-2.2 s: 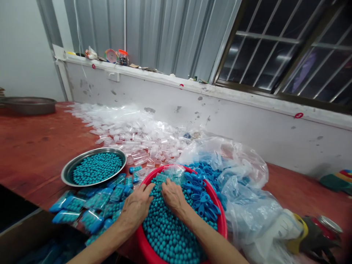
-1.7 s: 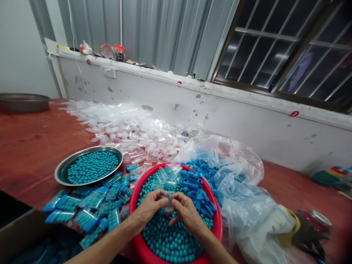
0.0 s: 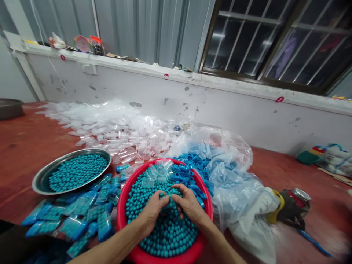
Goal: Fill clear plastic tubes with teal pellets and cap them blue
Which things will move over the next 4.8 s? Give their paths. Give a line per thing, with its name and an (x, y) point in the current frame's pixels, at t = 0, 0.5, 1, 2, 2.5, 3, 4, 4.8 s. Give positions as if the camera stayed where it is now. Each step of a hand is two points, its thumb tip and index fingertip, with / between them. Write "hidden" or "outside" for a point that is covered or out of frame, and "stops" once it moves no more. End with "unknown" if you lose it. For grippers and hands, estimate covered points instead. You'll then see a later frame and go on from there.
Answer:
clear plastic tube: (168, 199) (168, 201) (162, 207) (163, 210) (164, 208) (165, 210) (163, 219) (161, 219)
blue plastic cap: hidden hidden hidden (168, 198) (167, 198) (168, 200) (167, 206) (164, 204)
left hand: (172, 197)/(168, 198) (172, 204)/(171, 203) (167, 202)/(164, 203) (167, 205)/(167, 195) (167, 204)/(168, 193) (170, 203)/(171, 194) (169, 210)/(169, 198) (166, 207)/(168, 199)
right hand: (172, 195)/(171, 189) (175, 197)/(170, 195) (181, 188)/(179, 183) (173, 203)/(166, 198) (173, 203)/(167, 203) (179, 207)/(168, 199) (165, 224)/(166, 194) (158, 229)/(166, 190)

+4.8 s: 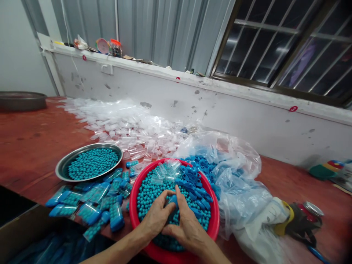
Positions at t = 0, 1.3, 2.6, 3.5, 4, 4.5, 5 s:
left hand: (176, 203)/(177, 196) (169, 207)/(169, 208) (177, 194)/(179, 185) (182, 201)/(177, 203) (186, 201)/(183, 200) (182, 199)/(179, 200) (186, 194)/(183, 198)
right hand: (167, 223)/(176, 187) (190, 210)/(187, 207) (182, 206)/(183, 200) (187, 200)/(185, 200) (188, 192)/(184, 188) (188, 195)/(184, 189) (189, 193)/(183, 191)

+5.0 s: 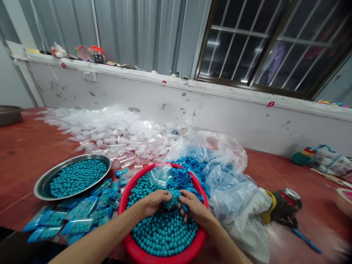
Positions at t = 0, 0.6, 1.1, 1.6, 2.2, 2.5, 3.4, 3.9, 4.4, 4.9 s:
clear plastic tube: (172, 199) (170, 203) (169, 207) (170, 212) (167, 215) (168, 217) hidden hidden hidden hidden
blue plastic cap: (185, 208) (174, 195) (172, 198) (173, 202) (170, 205) (171, 209) hidden hidden hidden hidden
left hand: (176, 198)/(174, 202) (174, 200)/(171, 202) (174, 201)/(174, 195) (176, 210)/(179, 203) (173, 208)/(173, 197) (174, 210)/(174, 199) (169, 209)/(172, 202) (148, 192)/(151, 190) (154, 195)/(159, 196) (155, 201)/(159, 195)
right hand: (179, 197)/(174, 194) (181, 198)/(175, 190) (177, 197)/(172, 202) (177, 203)/(171, 200) (176, 207)/(169, 207) (178, 208)/(174, 200) (154, 238)/(162, 197) (174, 194)/(171, 188) (174, 202)/(170, 198) (179, 201)/(176, 193)

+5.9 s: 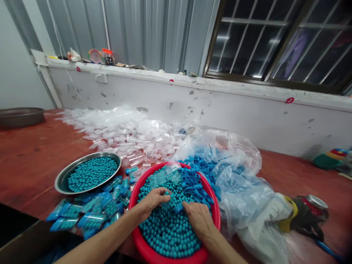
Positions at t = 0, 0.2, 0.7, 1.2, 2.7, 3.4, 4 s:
clear plastic tube: (166, 200) (164, 204) (170, 204) (172, 207) (173, 210) (172, 211) (156, 208)
blue plastic cap: (179, 208) (182, 198) (175, 194) (176, 198) (176, 200) (173, 200) (160, 198)
left hand: (172, 197)/(172, 194) (172, 197)/(169, 198) (177, 199)/(177, 194) (178, 203)/(179, 194) (178, 205)/(179, 198) (179, 204)/(180, 197) (159, 200)/(163, 192)
right hand: (189, 208)/(184, 212) (191, 203)/(188, 206) (182, 201)/(175, 190) (180, 207)/(174, 200) (183, 194)/(186, 189) (169, 219)/(174, 194) (166, 222)/(173, 189)

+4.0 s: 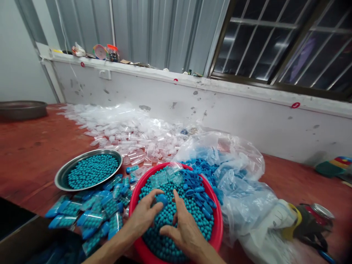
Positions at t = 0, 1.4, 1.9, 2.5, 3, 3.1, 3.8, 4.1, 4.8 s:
clear plastic tube: hidden hidden (174, 207) (173, 204) (176, 203) (177, 202) (177, 202) (177, 200) (175, 206)
blue plastic cap: hidden hidden hidden hidden hidden hidden hidden (190, 209) (180, 196)
left hand: (162, 201)/(165, 194) (167, 219)/(171, 219) (184, 208)/(182, 206) (180, 206)/(181, 202) (182, 202)/(182, 198) (181, 201)/(181, 198) (185, 200)/(182, 199) (185, 195)/(182, 193) (182, 201)/(181, 188)
right hand: (167, 225)/(175, 191) (198, 217)/(191, 214) (194, 199)/(187, 196) (194, 196)/(189, 194) (195, 198)/(189, 196) (195, 198)/(189, 197) (189, 196)/(184, 195) (193, 192)/(187, 182) (185, 198)/(178, 202)

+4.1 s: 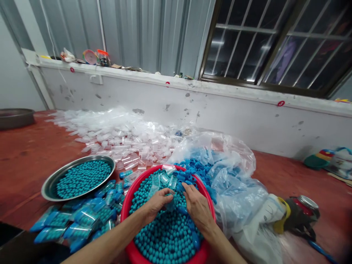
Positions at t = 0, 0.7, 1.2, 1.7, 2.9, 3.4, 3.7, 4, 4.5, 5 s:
clear plastic tube: (169, 202) (167, 208) (167, 211) (166, 219) (165, 217) (160, 222) (137, 221) hidden hidden hidden
blue plastic cap: (183, 210) (171, 198) (171, 200) (170, 208) (167, 204) (160, 207) (141, 208) hidden hidden hidden
clear plastic tube: (153, 191) (153, 191) (153, 191) (153, 191) (153, 191) (153, 191) (153, 191) (153, 191) (159, 194) (167, 197)
left hand: (177, 196)/(175, 195) (174, 203)/(173, 190) (174, 208)/(174, 194) (174, 208)/(173, 202) (170, 207)/(172, 200) (165, 209)/(166, 205) (142, 211)/(147, 204) (122, 196)/(123, 191) (165, 190)/(161, 189) (161, 207)/(163, 202)
right hand: (186, 193)/(180, 184) (176, 200)/(170, 204) (176, 202)/(170, 205) (177, 211)/(173, 213) (159, 233)/(168, 192) (156, 235)/(159, 202) (144, 249)/(149, 204) (177, 209)/(174, 201) (186, 214)/(186, 207) (189, 198)/(185, 194)

